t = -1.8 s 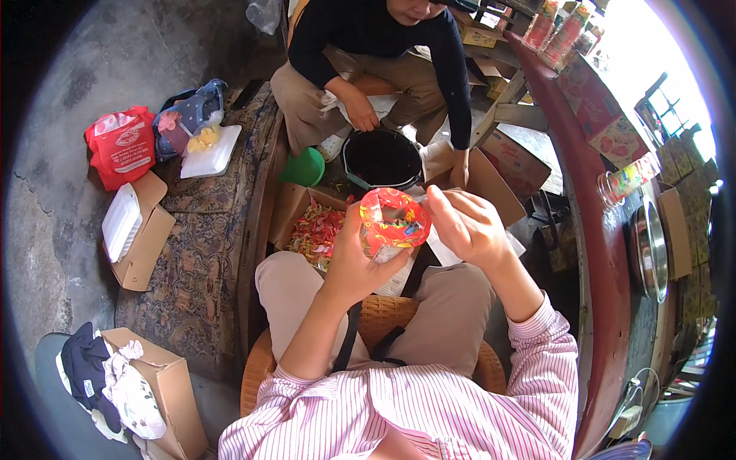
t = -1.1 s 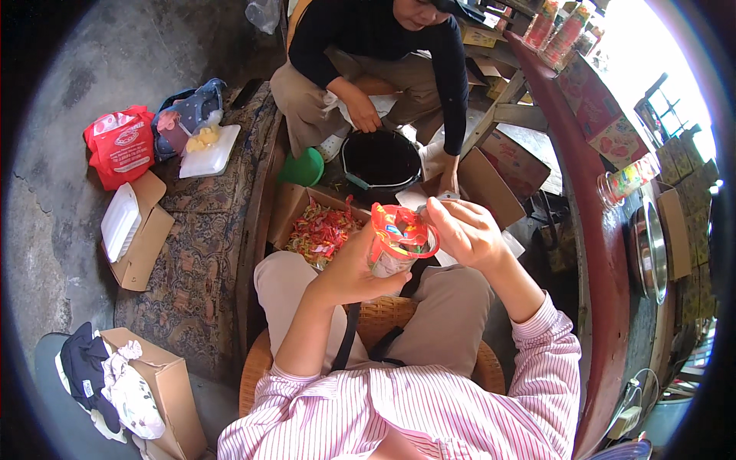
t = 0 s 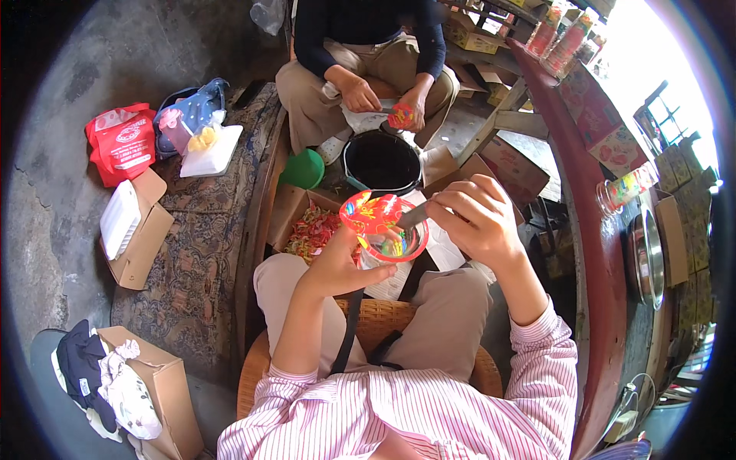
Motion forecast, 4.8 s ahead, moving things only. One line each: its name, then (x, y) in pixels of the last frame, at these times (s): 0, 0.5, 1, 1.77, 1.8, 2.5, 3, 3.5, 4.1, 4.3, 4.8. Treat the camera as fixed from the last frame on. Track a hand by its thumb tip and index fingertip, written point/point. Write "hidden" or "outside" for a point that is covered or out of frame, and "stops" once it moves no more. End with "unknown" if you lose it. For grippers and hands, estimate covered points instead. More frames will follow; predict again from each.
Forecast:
clear printed plastic cup with red rim: (388, 242) (395, 252) (392, 259) (387, 277) (386, 277) (375, 250) (307, 198) (294, 194) (269, 203) (274, 203) (276, 210)
small metal knife blade: (414, 215) (421, 218) (404, 235) (397, 243) (397, 243) (416, 173) (420, 215) (378, 251) hidden hidden hidden
left hand: (391, 274)/(393, 227) (404, 277)/(405, 233) (403, 299)/(411, 256) (396, 310)/(423, 250) (394, 310)/(423, 253) (384, 284)/(391, 230) (326, 214)/(313, 184) (314, 198)/(295, 182) (287, 205)/(269, 192) (291, 207)/(271, 192) (299, 213)/(276, 199)
right hand: (441, 221)/(435, 206) (432, 230)/(428, 216) (424, 231)/(408, 205) (415, 236)/(408, 194) (414, 236)/(407, 194) (425, 197)/(427, 181) (415, 224)/(427, 201) (381, 257)/(383, 241) (346, 299)/(341, 300) (335, 321)/(333, 321) (335, 329)/(335, 328)

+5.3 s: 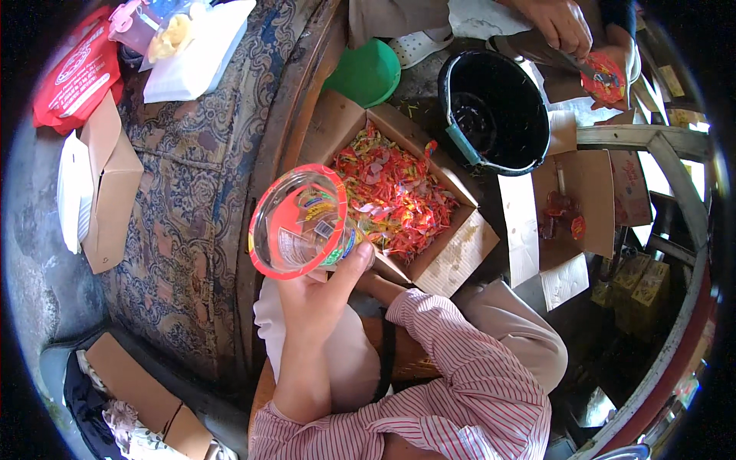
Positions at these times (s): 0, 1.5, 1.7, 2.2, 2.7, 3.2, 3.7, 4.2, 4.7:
clear printed plastic cup with red rim: (311, 228) (469, 356) (475, 417) (502, 309) (554, 167) (535, 139) (525, 153) (519, 184) (560, 213)
small metal knife blade: hidden (561, 329) (563, 365) (523, 312) hidden hidden hidden hidden (445, 206)
left hand: (364, 250)/(316, 193) (482, 368)/(482, 331) (487, 416)/(499, 396) (512, 347)/(519, 273) (394, 218)/(378, 201) (424, 220)/(401, 198) (426, 218)/(403, 196) (464, 266)/(454, 239) (431, 229)/(425, 212)
right hand: (359, 298)/(359, 296) (545, 338)/(569, 336) (548, 371)/(565, 366) (499, 339)/(510, 308) (550, 197)/(560, 198) (535, 158)/(555, 163) (521, 168)/(537, 181) (527, 235)/(497, 218) (540, 259)/(535, 241)

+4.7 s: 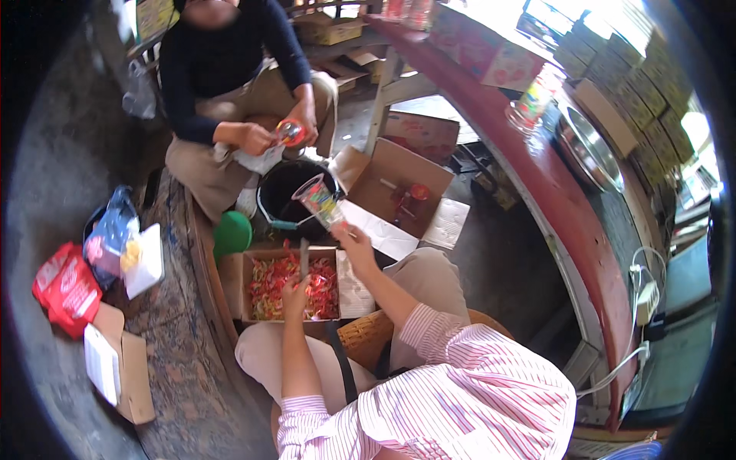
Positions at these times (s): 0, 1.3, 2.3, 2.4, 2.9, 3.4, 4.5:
clear printed plastic cup with red rim: (321, 202) (540, 97) (538, 90) stops
small metal knife blade: (304, 261) (286, 267) (283, 267) (281, 273) (305, 280) (315, 281) (335, 263)
plastic drink cup with orange-red film lid: hidden hidden hidden hidden (394, 221) hidden (328, 276)
left hand: (306, 277)/(300, 274) (287, 279)/(288, 282) (287, 284)/(285, 282) (288, 287)/(286, 288) (303, 295)/(298, 297) (312, 296)/(306, 298) (339, 286)/(342, 284)
right hand: (336, 228)/(335, 225) (521, 90)/(552, 89) (492, 118)/(522, 105) (456, 154)/(472, 136) (406, 232)/(413, 223) (397, 230)/(392, 224) (334, 272)/(341, 267)

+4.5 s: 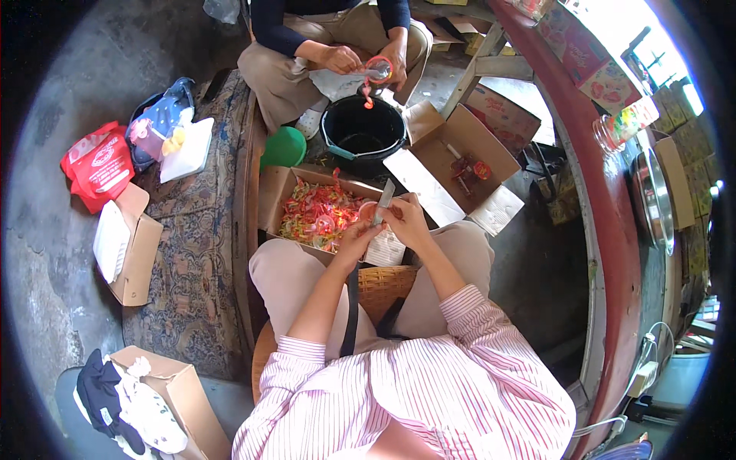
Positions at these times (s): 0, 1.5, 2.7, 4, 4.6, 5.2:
small metal knife blade: (383, 204) (358, 204) (365, 206) (343, 198) (343, 201) (340, 203)
plastic drink cup with orange-red film lid: (370, 215) (355, 210) (359, 209) (347, 205) stops
left hand: (378, 227)/(382, 227) (370, 222)/(355, 196) (373, 222)/(356, 197) (361, 210)/(341, 193) stops
right hand: (380, 212)/(387, 209) (385, 207)/(364, 198) (390, 211)/(368, 207) (361, 210)/(348, 197) (360, 213)/(347, 202) (352, 213)/(349, 206)

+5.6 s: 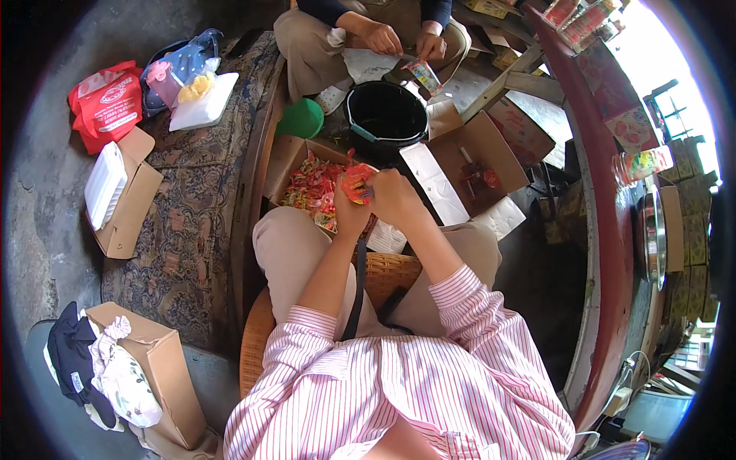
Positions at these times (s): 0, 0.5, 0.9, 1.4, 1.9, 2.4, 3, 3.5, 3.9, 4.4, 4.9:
small metal knife blade: (363, 183) (385, 205) (442, 159) (433, 161) (432, 165) (434, 165) (436, 165) (434, 165) (426, 164) (434, 156) (430, 163)
plastic drink cup with orange-red film lid: (359, 184) (358, 181) (362, 153) (371, 123) (371, 133) (375, 133) (379, 132) (375, 129) (375, 121) (381, 123) (382, 158)
left hand: (377, 189)/(364, 172) (379, 189)/(358, 170) (384, 159)/(365, 143) (381, 135)/(358, 117) (367, 149)/(360, 144) (377, 134)/(369, 114) (376, 139)/(370, 127) (372, 141)/(364, 133) (387, 123)/(367, 111) (396, 143)/(370, 110) (408, 183)/(375, 143)
right hand: (375, 197)/(371, 185) (395, 208)/(386, 198) (440, 172)/(450, 157) (434, 169)/(442, 161) (433, 174)/(439, 165) (434, 173)/(440, 165) (435, 174)/(441, 166) (435, 173)/(440, 165) (426, 172)/(433, 163) (427, 171)/(435, 159) (428, 181)/(437, 168)

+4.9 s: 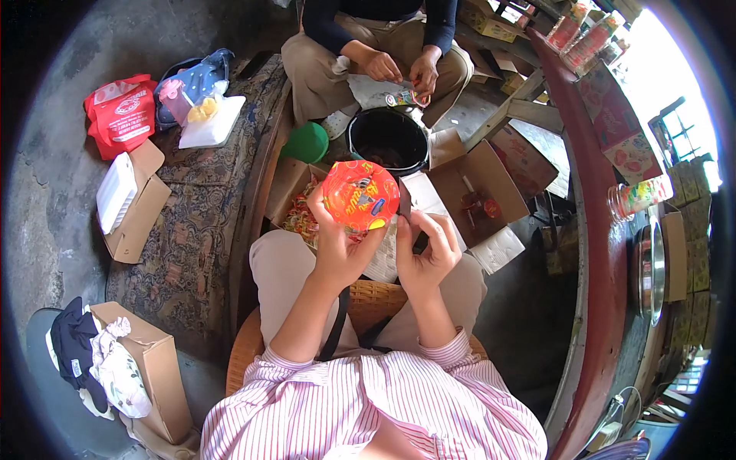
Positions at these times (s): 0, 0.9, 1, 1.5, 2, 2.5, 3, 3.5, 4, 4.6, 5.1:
small metal knife blade: (405, 204) (412, 208) (406, 212) (405, 203) (409, 198) (413, 204) (409, 201) (400, 202) (408, 200) (409, 195) (418, 195)
plastic drink cup with orange-red film lid: (360, 197) (362, 208) (361, 207) (361, 210) (369, 216) (364, 212) (370, 217) (358, 210) (367, 216) (374, 224) (368, 214)
left hand: (384, 222)/(354, 182) (383, 235)/(375, 204) (382, 234)/(379, 208) (381, 234)/(355, 196) (388, 244)/(358, 197) (384, 244)/(378, 208) (387, 248)/(379, 210) (386, 242)/(382, 213) (389, 248)/(378, 209) (390, 263)/(380, 210) (387, 246)/(373, 200)

